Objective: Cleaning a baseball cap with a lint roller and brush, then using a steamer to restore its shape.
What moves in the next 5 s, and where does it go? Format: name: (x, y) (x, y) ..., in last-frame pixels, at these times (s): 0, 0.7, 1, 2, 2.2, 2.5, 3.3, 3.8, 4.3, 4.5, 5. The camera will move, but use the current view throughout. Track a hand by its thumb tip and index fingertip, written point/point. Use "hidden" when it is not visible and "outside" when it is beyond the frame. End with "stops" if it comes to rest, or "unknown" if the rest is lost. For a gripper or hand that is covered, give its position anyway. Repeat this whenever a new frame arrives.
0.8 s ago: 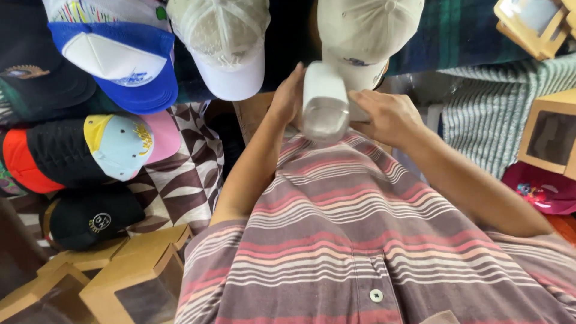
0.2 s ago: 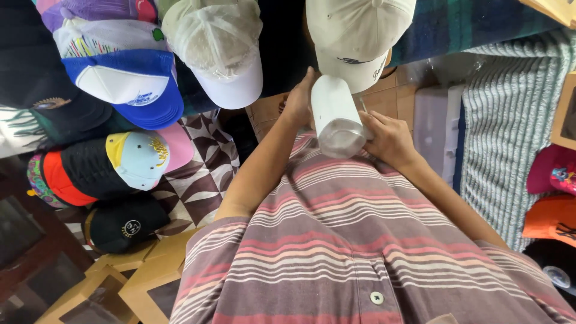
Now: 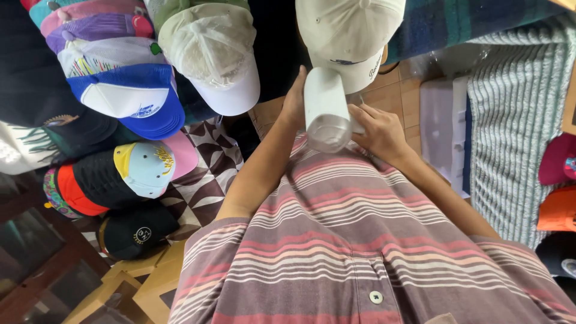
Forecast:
white handheld steamer: (328, 108) (416, 79) (440, 60) outside outside outside outside outside outside outside outside
beige baseball cap: (349, 36) (342, 31) (346, 25) (329, 21) (331, 17) (329, 12) (327, 11) (344, 13) stops
left hand: (301, 73)/(322, 78) (310, 63)/(328, 67) (315, 61)/(330, 69) (277, 49)/(286, 70) (277, 18)/(274, 47) outside/(257, 22) outside/(260, 0) (289, 48)/(298, 68) (288, 76)/(297, 73) outside outside
right hand: (354, 133)/(349, 110) (403, 99)/(401, 96) (426, 82)/(420, 79) outside outside outside outside outside outside/(442, 7) outside outside

